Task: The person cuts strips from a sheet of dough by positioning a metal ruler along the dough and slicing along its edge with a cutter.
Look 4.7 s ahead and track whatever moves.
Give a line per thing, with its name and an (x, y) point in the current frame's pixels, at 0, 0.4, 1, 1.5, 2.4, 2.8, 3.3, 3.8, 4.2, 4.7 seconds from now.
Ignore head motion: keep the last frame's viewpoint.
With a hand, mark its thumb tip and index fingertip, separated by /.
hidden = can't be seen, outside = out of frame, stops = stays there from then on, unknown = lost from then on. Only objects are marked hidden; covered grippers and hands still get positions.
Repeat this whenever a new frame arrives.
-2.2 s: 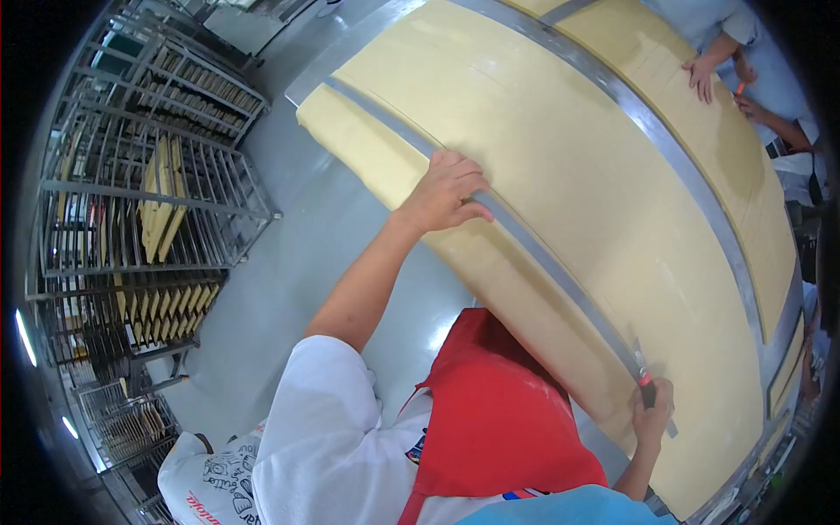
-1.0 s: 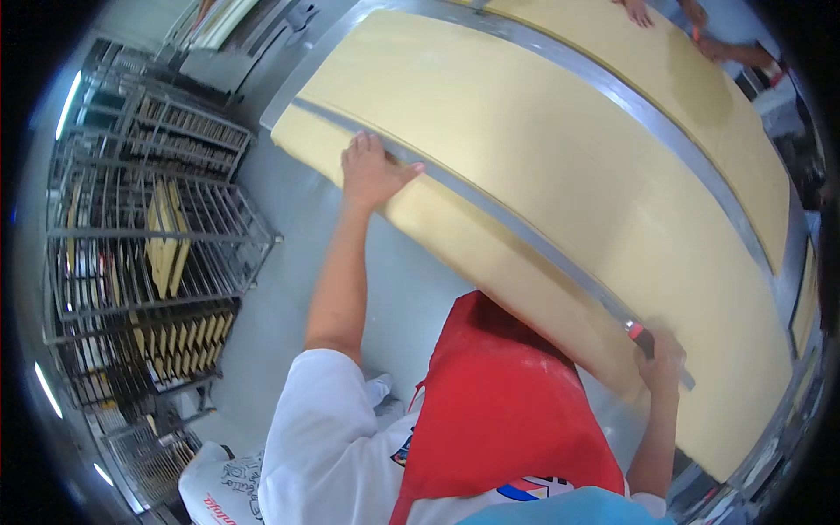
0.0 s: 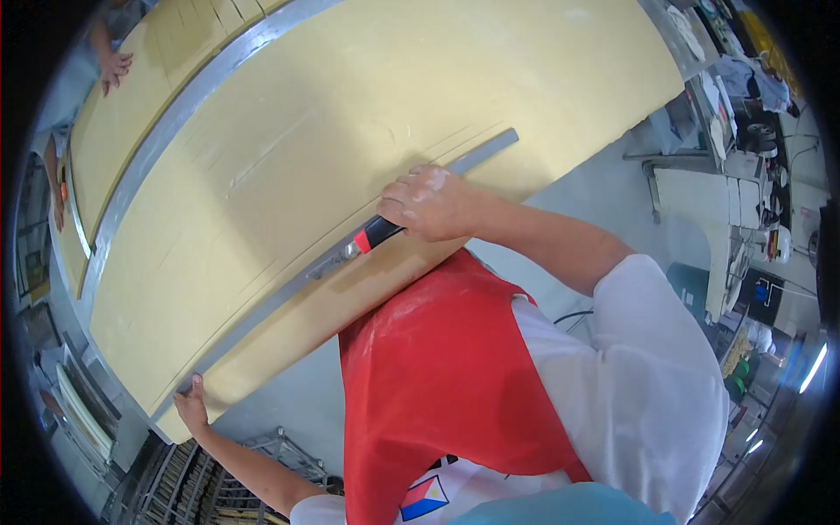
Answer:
long metal ruler: (297, 283) (296, 288) (298, 285) (300, 282) (223, 344) (194, 371) (183, 390) (182, 390) (198, 371) (232, 337)
cutter with red and black handle: (362, 241) (362, 247) (365, 243) (375, 230) (225, 243) (151, 401) (151, 418) (151, 420) (161, 408) (209, 351)
left hand: (197, 375)/(185, 383) (197, 377)/(185, 383) (198, 375)/(183, 380) (197, 370)/(190, 373) (214, 364)/(192, 389) (208, 370)/(191, 383) (205, 381)/(188, 390) (203, 374)/(184, 392) (211, 371)/(185, 391) (218, 363)/(190, 386)
right hand: (407, 219)/(395, 210) (399, 223)/(398, 217) (410, 228)/(394, 210) (412, 226)/(397, 207) (245, 248)/(241, 237) (158, 394)/(144, 394) (154, 409)/(149, 412) (149, 416)/(152, 414) (161, 402)/(165, 399) (225, 337)/(222, 338)

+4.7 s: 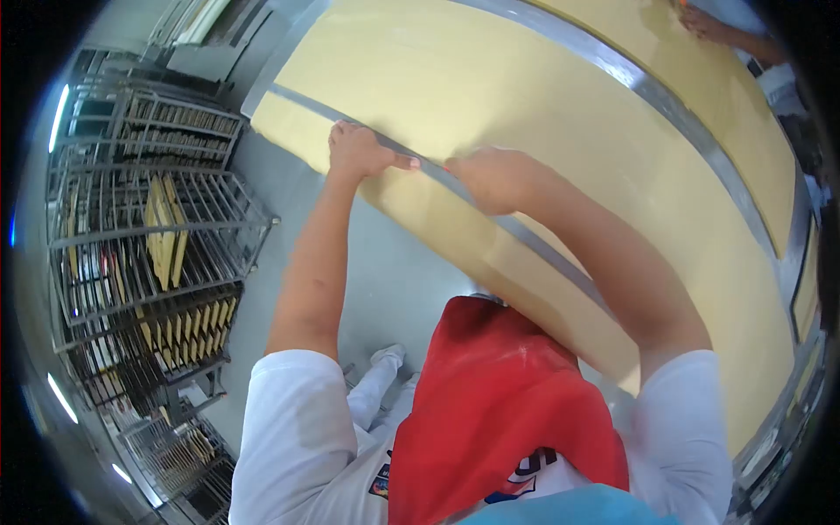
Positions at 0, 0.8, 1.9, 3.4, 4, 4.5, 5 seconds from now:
long metal ruler: (446, 180) (505, 219) (599, 295) (511, 219) (416, 153) (417, 164) (419, 164)
cutter with red and black handle: (449, 167) (534, 228) (666, 348) (632, 332) (618, 303) stops
left hand: (413, 170)/(356, 133) (480, 211)/(431, 179) (599, 304)/(565, 273) (551, 290)/(558, 258) (381, 149)/(380, 131) (377, 156)/(375, 137) (379, 155)/(376, 137)
right hand: (481, 189)/(469, 181) (566, 251)/(548, 241) (676, 363)/(663, 350) (635, 354)/(641, 334) (616, 320)/(626, 304) (614, 326)/(626, 306) (614, 320)/(624, 304)

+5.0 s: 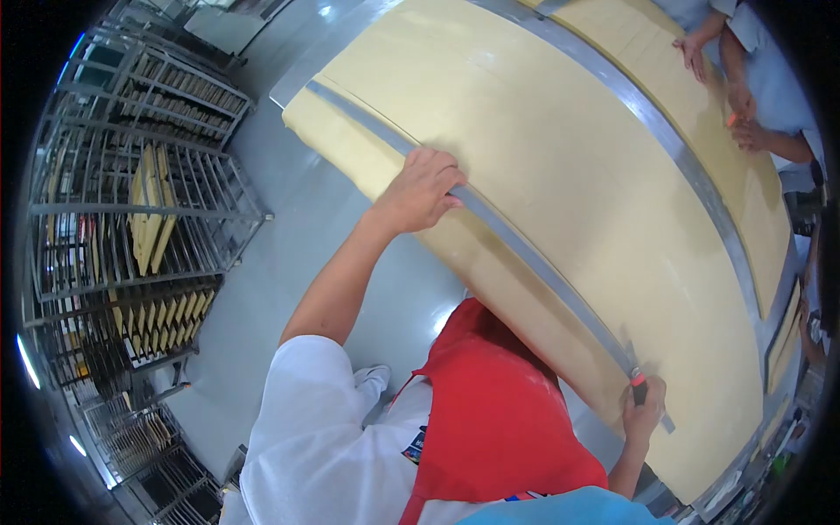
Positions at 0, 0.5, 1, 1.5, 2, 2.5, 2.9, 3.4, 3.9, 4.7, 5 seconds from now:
long metal ruler: (496, 223) (501, 229) (522, 250) (576, 325) (573, 324) (574, 324) (574, 324) (557, 306) (533, 272) (422, 169) (417, 164)
cutter with red and black handle: (638, 378) (636, 377) (641, 384) (624, 392) (624, 394) (627, 394) (627, 393) (622, 394) (660, 389) (329, 86) (322, 83)
left hand: (458, 205)/(461, 185) (456, 201)/(439, 160) (452, 191)/(398, 148) (438, 189)/(411, 146) (428, 181)/(397, 145) (429, 182)/(389, 143) (434, 183)/(400, 150) (453, 214)/(406, 164) (471, 219)/(408, 169) (468, 222)/(403, 163) unknown
right hand: (634, 389)/(647, 378) (633, 391)/(646, 378) (639, 399)/(650, 387) (630, 409)/(640, 401) (630, 408)/(639, 402) (634, 407)/(640, 402) (632, 408)/(640, 400) (620, 410)/(637, 393) (651, 395)/(660, 378) (345, 96)/(331, 75) (341, 92)/(326, 75)

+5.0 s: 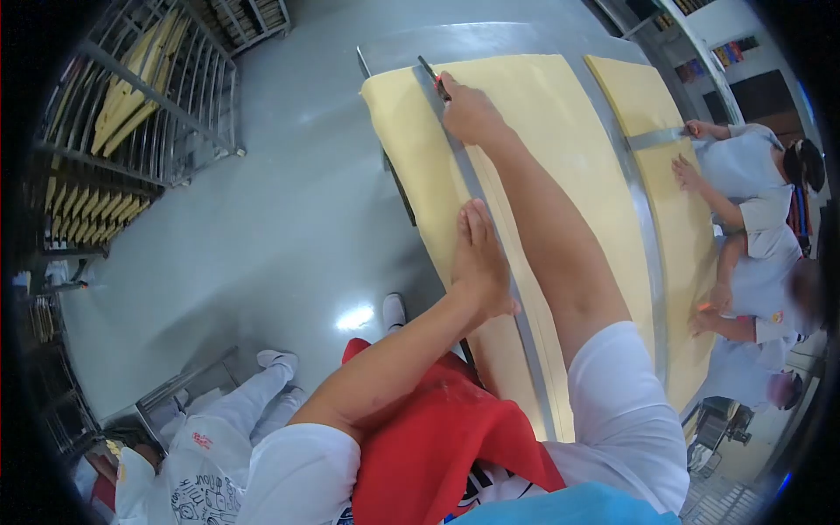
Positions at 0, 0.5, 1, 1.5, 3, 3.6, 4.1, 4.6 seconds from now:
long metal ruler: (495, 235) (491, 223) (516, 292) (529, 349) (535, 411) (532, 432) (530, 429) (540, 426)
cutter with red and black handle: (438, 83) (450, 99) (508, 231) (535, 307) (569, 459) (570, 503) (571, 514) (583, 522)
right hand: (454, 109)/(446, 77) (476, 113)/(462, 111) (525, 253)/(509, 224) (543, 326)/(536, 313) (569, 471)/(567, 459) (577, 513)/(573, 502) outside/(574, 513) outside/(589, 520)

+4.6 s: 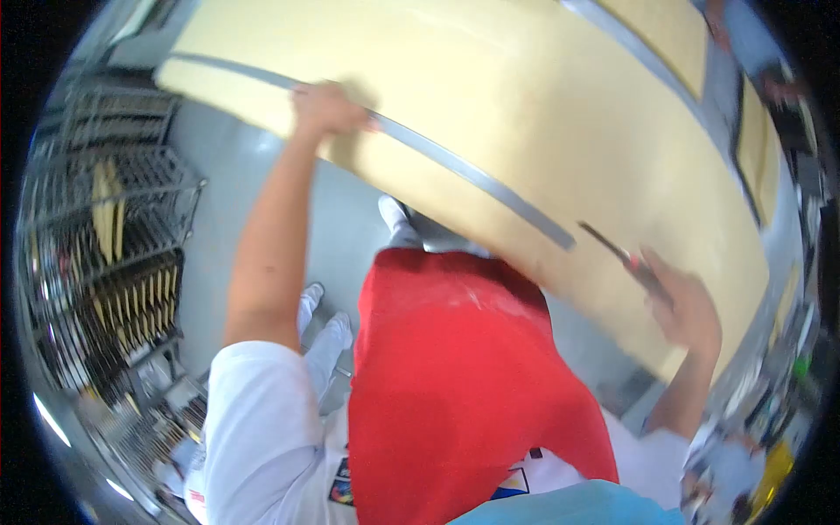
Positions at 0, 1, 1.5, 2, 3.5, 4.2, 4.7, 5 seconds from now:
long metal ruler: (387, 126) (255, 69) (251, 78) (254, 76) (322, 106) (346, 127) stops
cutter with red and black handle: (634, 264) (431, 142) (432, 147) (429, 145) (420, 158) (407, 164) stops
left hand: (376, 133)/(343, 106) (231, 73)/(231, 60) (224, 81)/(223, 68) (226, 79)/(225, 68) (224, 80)/(215, 68) (220, 78)/(201, 65) (220, 80)/(200, 66) (222, 79)/(207, 65)
right hand: (653, 299)/(642, 253) (436, 163)/(437, 139) (433, 167)/(438, 144) (430, 163)/(436, 138) (440, 184)/(450, 167) (441, 194)/(448, 177) stops

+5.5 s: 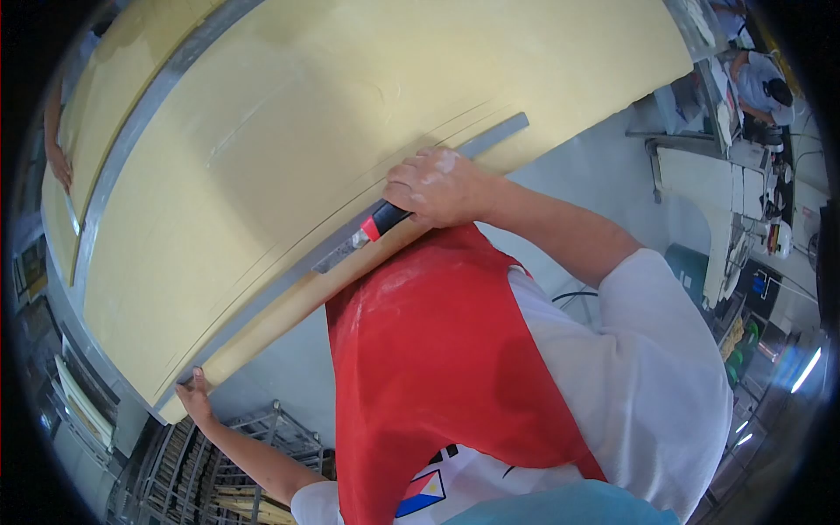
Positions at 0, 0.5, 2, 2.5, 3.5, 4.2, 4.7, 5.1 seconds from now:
long metal ruler: (302, 266) (301, 268) (187, 376) (180, 381) (211, 346) (237, 308) (259, 297) (299, 265)
cutter with red and black handle: (370, 230) (370, 229) (151, 402) (153, 412) (177, 383) (209, 346) (265, 295) (306, 258)
left hand: (198, 367)/(177, 380) (202, 360)/(186, 374) (204, 366)/(183, 387) (206, 369)/(185, 381) (210, 354)/(181, 367) (239, 329)/(205, 351) (247, 321)/(225, 346) (300, 281)/(254, 311)
right hand: (412, 209)/(400, 194) (415, 212)/(402, 199) (156, 395)/(144, 396) (153, 406)/(152, 404) (185, 377)/(183, 371) (221, 329)/(212, 341) (302, 269)/(276, 281) (343, 234)/(320, 247)

